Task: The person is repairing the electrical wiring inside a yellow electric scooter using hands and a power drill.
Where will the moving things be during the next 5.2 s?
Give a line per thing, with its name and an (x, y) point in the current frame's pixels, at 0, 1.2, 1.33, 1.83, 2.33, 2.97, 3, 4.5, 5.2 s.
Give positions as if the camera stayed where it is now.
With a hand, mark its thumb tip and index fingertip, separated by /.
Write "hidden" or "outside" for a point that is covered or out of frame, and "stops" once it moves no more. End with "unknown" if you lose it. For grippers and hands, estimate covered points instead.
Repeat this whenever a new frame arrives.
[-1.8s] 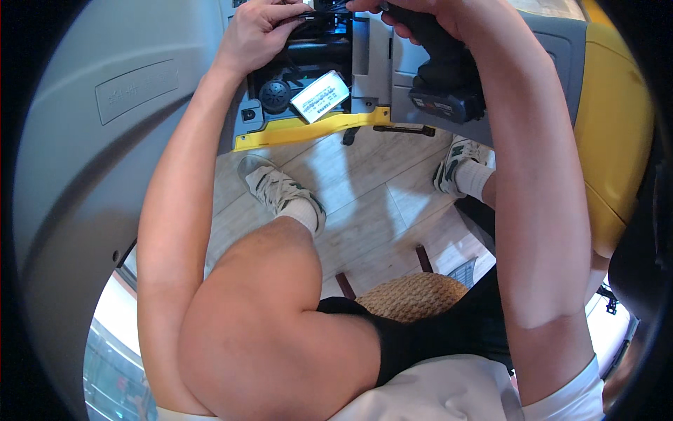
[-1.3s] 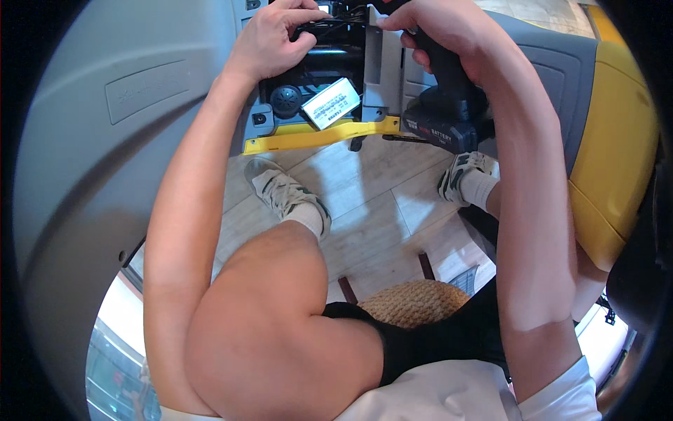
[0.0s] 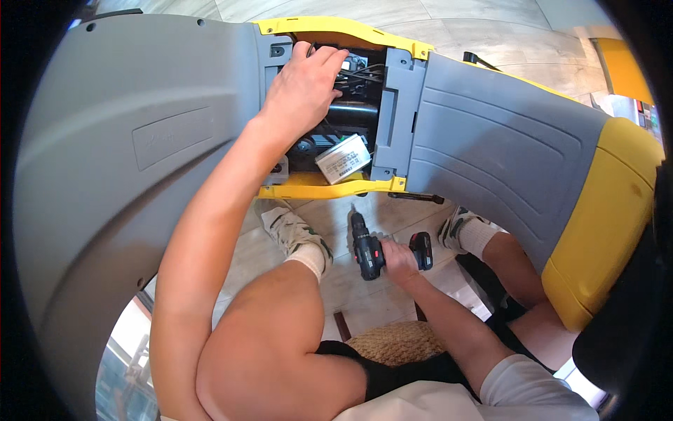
left hand: (333, 90)/(347, 52) (333, 92)/(347, 80) stops
right hand: (385, 258)/(382, 240) (375, 66)/(371, 62) (376, 64)/(377, 60) (374, 64)/(375, 60) (374, 65)/(370, 61) (376, 65)/(370, 64) (376, 65)/(370, 64) (388, 84)/(384, 78) (397, 224)/(397, 220)

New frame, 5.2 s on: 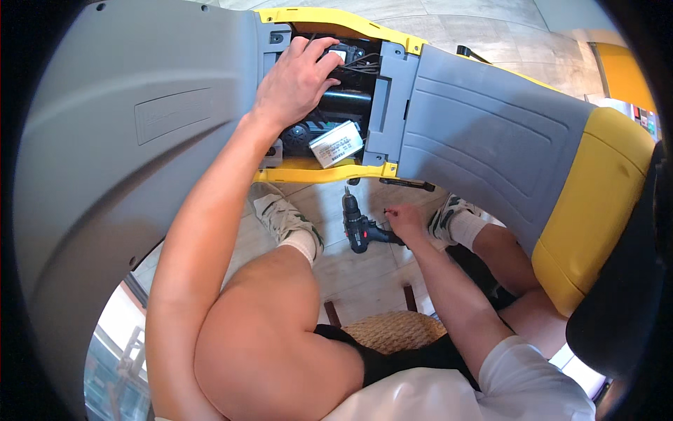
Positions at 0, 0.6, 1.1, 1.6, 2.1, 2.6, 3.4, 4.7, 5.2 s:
black electronic module with bundled cables: (344, 58) (344, 58) (330, 60) (337, 56) (340, 82) (352, 95) (356, 107) (331, 110) (333, 110)
left hand: (331, 80)/(337, 61) (332, 83)/(336, 62) (313, 28)/(311, 23) (324, 22)/(321, 19) (323, 51)/(324, 41) (303, 117)/(309, 90) (320, 135)/(317, 112) (315, 75)/(306, 76) (308, 67)/(304, 72)
right hand: (387, 215)/(388, 210) (386, 243)/(386, 244) (348, 83)/(338, 43) (366, 61)/(341, 28) (363, 99)/(349, 59) (375, 99)/(363, 71) (359, 116)/(363, 88) (345, 132)/(337, 96) (345, 133)/(337, 99)

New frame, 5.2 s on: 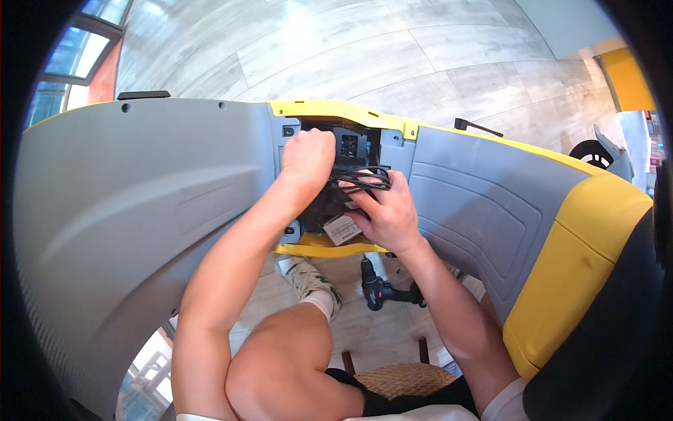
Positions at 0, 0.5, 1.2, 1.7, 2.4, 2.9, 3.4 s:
left hand: (321, 148)/(317, 152) (320, 137)/(319, 141) (315, 135)/(305, 139) (325, 138)/(319, 141) (321, 142)/(316, 147) (315, 173)/(309, 169) (316, 194)/(307, 193)
right hand: (353, 214)/(344, 188) (354, 210)/(344, 189) (353, 214)/(343, 188) (353, 211)/(344, 187) (350, 211)/(341, 188) (345, 226)/(359, 209) (372, 208)/(391, 227)

